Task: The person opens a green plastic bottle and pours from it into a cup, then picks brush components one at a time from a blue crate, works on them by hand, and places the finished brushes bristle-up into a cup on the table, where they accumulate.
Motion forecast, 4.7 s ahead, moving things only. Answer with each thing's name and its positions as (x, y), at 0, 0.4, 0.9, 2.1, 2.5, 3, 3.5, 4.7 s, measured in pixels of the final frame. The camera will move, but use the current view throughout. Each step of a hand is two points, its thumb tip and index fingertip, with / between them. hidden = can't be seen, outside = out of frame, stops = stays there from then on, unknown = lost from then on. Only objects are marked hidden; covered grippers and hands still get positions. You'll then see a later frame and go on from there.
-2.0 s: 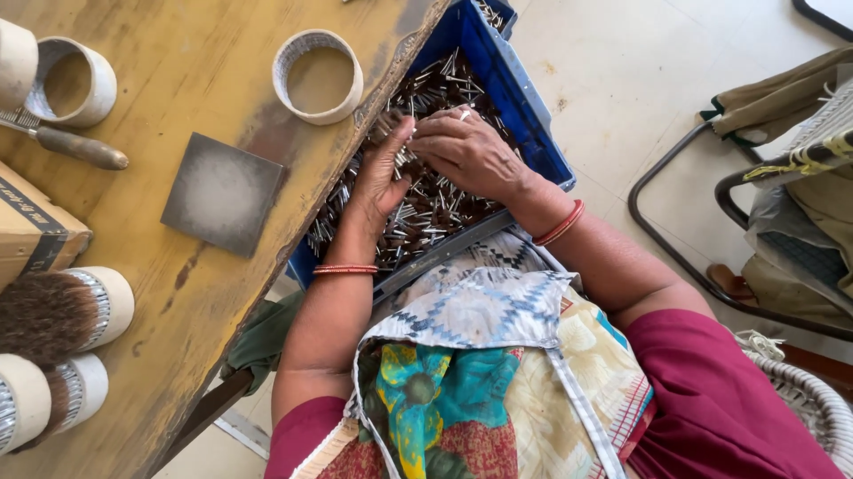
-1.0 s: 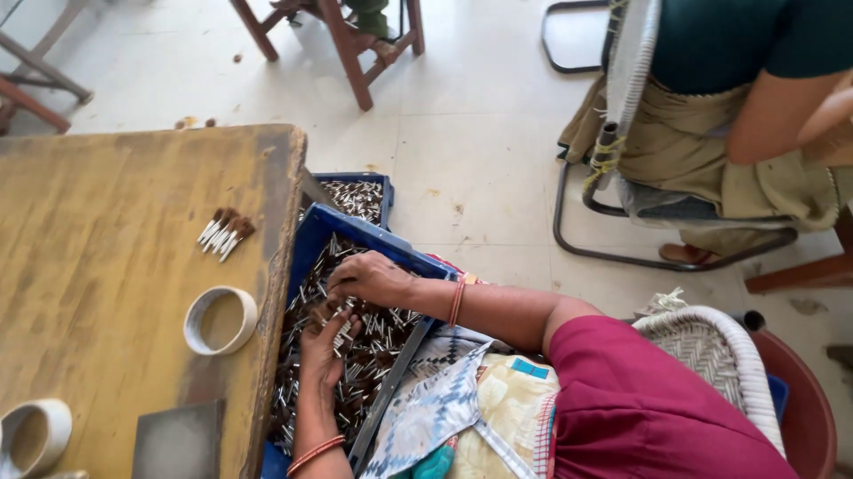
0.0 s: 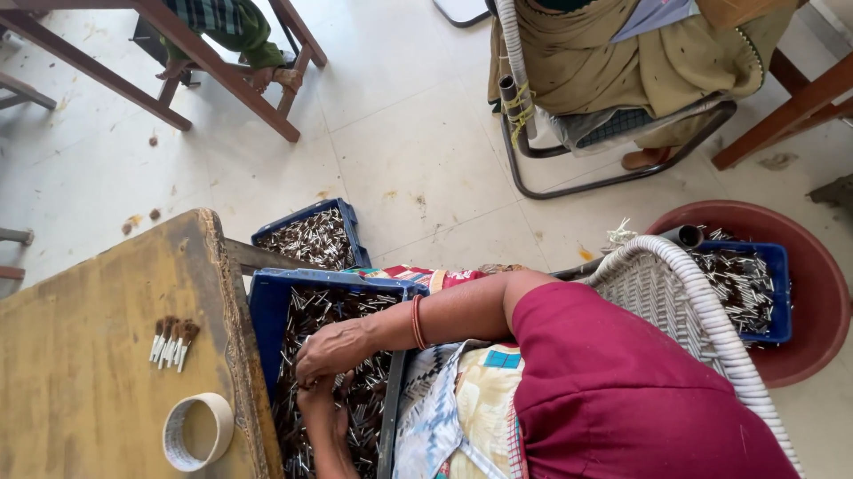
bunch of small brown-bristled brushes: (312, 366) (321, 363) (298, 384) (295, 385) (276, 388) (276, 376) (304, 384) (313, 387)
left hand: (332, 366)/(321, 357) (346, 350)/(296, 340) (292, 369)/(297, 359) (294, 372)/(294, 363) (304, 366)/(288, 363) (311, 369)/(276, 367) (324, 369)/(302, 365) (297, 371)/(298, 366)
right hand: (312, 388)/(303, 385) (306, 361)/(301, 358) (313, 390)/(300, 387) (298, 382)/(291, 374) (280, 376)/(266, 373) (292, 401)/(277, 395) (308, 390)/(298, 386) (301, 376)/(290, 368)

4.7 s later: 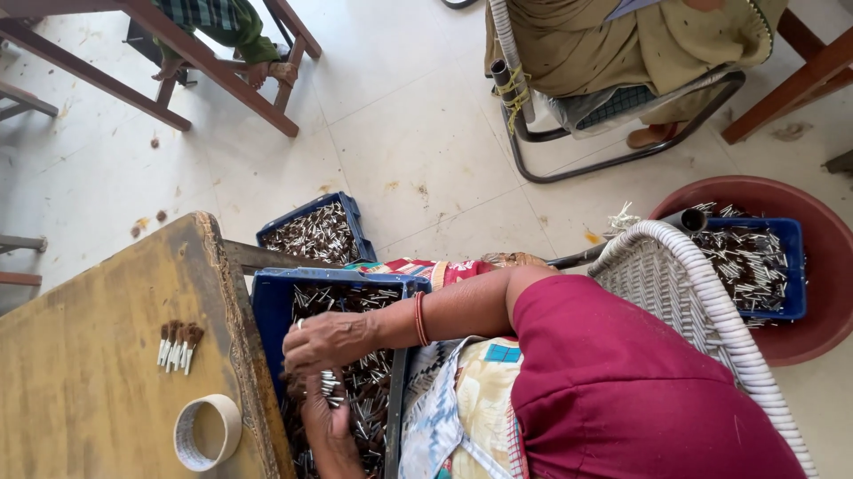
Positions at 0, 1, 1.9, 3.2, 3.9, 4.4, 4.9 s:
bunch of small brown-bristled brushes: (320, 385) (329, 393) (314, 389) (313, 389) (282, 380) stops
left hand: (305, 368)/(306, 362) (317, 363)/(316, 350) (317, 362)/(318, 356) (293, 369)/(301, 359) (291, 363)/(294, 353) (282, 371)/(290, 355) (293, 362)/(294, 351)
right hand: (305, 376)/(295, 368) (337, 409)/(275, 395) (324, 396)/(315, 393) (333, 403)/(323, 407) (281, 357)/(269, 357) (304, 396)/(290, 400) (309, 390)/(298, 387)

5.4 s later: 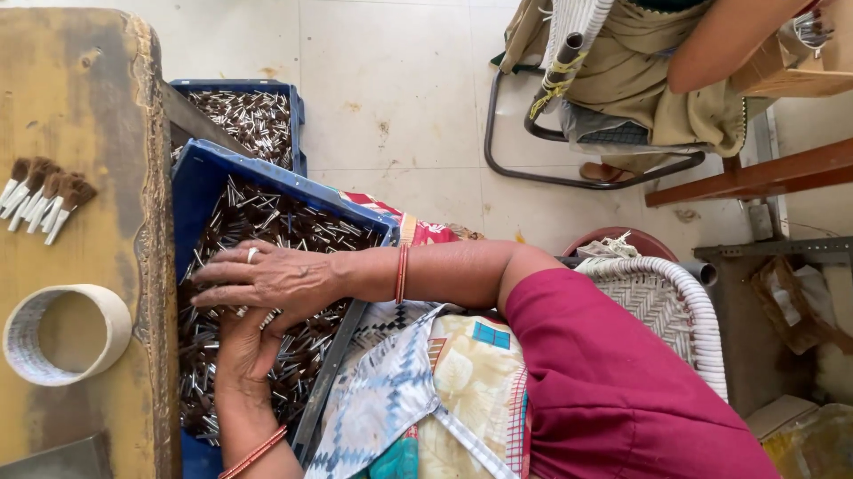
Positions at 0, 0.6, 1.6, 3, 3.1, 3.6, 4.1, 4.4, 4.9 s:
bunch of small brown-bristled brushes: (249, 309) (226, 313) (228, 310) (31, 329) stops
left hand: (270, 295)/(256, 273) (264, 283)/(260, 262) (270, 285)/(177, 268) (314, 316)/(306, 274) (302, 308)/(289, 277) (295, 262)/(253, 229) (300, 301)/(252, 275) (313, 317)/(243, 269) (299, 287)/(260, 263)
right hand: (267, 334)/(196, 294) (269, 330)/(194, 318) (215, 295)/(214, 281) unknown

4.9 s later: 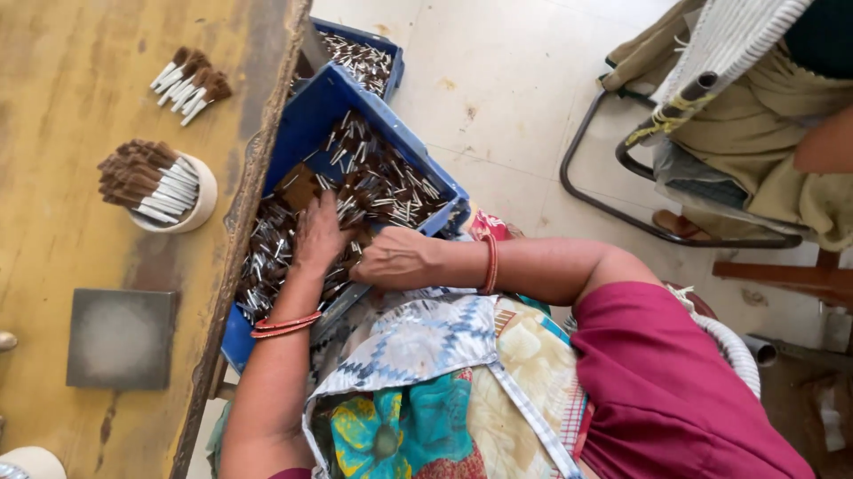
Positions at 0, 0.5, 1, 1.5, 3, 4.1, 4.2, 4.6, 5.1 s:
bunch of small brown-bristled brushes: hidden hidden (337, 199) (320, 192) (342, 201) (309, 210) (304, 219) (313, 210) (307, 211)
left hand: (357, 231)/(332, 197) (383, 212)/(363, 185) (361, 212)/(356, 208) (347, 210)/(346, 198) (362, 204)/(360, 195) (340, 215)/(321, 191) (330, 219)/(311, 199) (336, 215)/(334, 203) (338, 214)/(325, 190)
right hand: (378, 282)/(378, 269) (388, 302)/(367, 280) (350, 197)/(334, 182) (330, 207)/(317, 171) outside (303, 215)/(300, 204) (309, 224)/(300, 216) (322, 216)/(308, 211) (314, 228)/(289, 196)

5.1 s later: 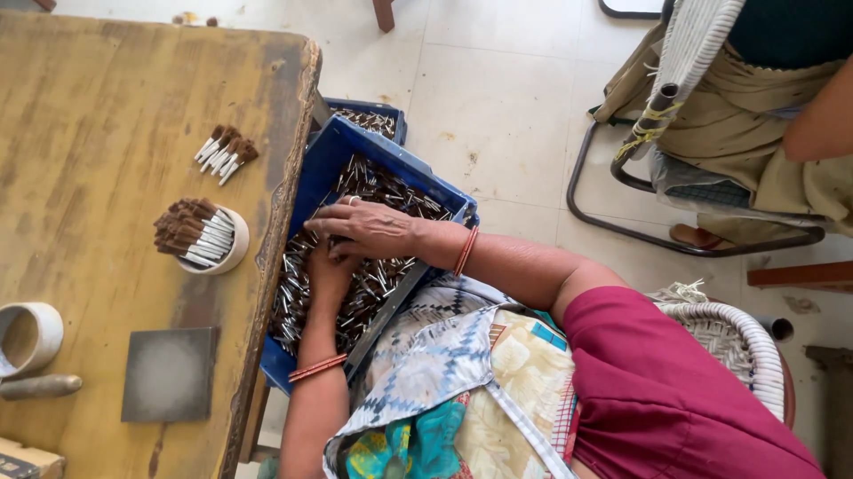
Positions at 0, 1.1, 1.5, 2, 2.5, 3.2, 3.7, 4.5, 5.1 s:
bunch of small brown-bristled brushes: (328, 243) (321, 242) (333, 252) (336, 253) (333, 240) (315, 244) (316, 242) (307, 239) (328, 237)
left hand: (355, 247)/(343, 227) (352, 240)/(346, 231) (323, 227)/(328, 224) (352, 238)/(348, 222) (351, 244)/(344, 235) (310, 227)/(317, 231) (324, 225)/(335, 220) (329, 227)/(332, 220) (358, 234)/(342, 225)
right hand: (334, 254)/(311, 228) (342, 253)/(320, 248) (349, 244)/(315, 243) (335, 267)/(296, 228) (350, 252)/(322, 242) (352, 278)/(328, 279) (334, 270)/(325, 253) (331, 255)/(320, 243) (333, 241)/(310, 230)

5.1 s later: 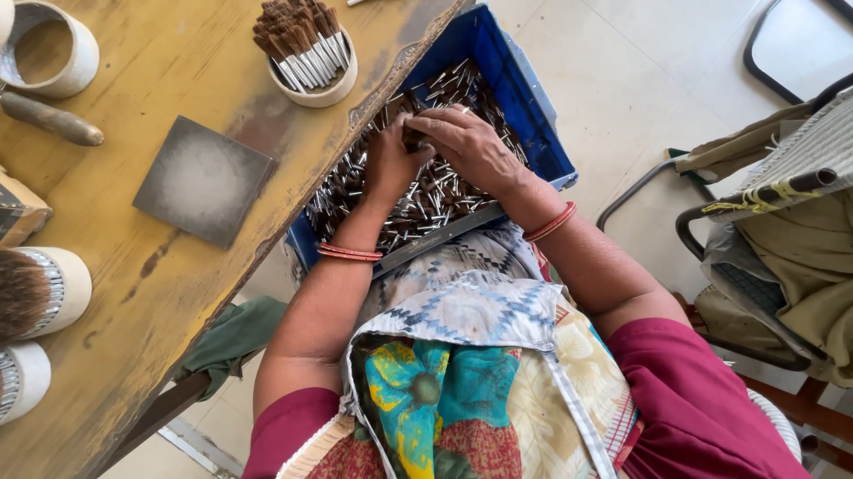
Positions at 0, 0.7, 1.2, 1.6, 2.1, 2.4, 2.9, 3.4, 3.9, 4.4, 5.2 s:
bunch of small brown-bristled brushes: (412, 134) (404, 143) (399, 137) (395, 127) (411, 127) (401, 128) (411, 125) (409, 125) (405, 124) (419, 118) (407, 136)
left hand: (434, 147)/(423, 129) (442, 156)/(443, 125) (403, 112)/(414, 114) (414, 120)/(427, 119) (438, 140)/(434, 123) (429, 133)/(427, 122) (442, 138)/(437, 120) (434, 133)/(435, 122) (419, 115)/(427, 111) (445, 133)/(448, 118) (431, 142)/(432, 133)
right hand: (425, 142)/(411, 117) (414, 186)/(400, 118) (420, 177)/(396, 172) (409, 176)/(405, 144) (425, 134)/(421, 98) (432, 132)/(430, 119) (442, 119)/(443, 111) (427, 138)/(429, 117) (436, 128)/(440, 116) (448, 111)/(450, 109) (422, 153)/(417, 143)

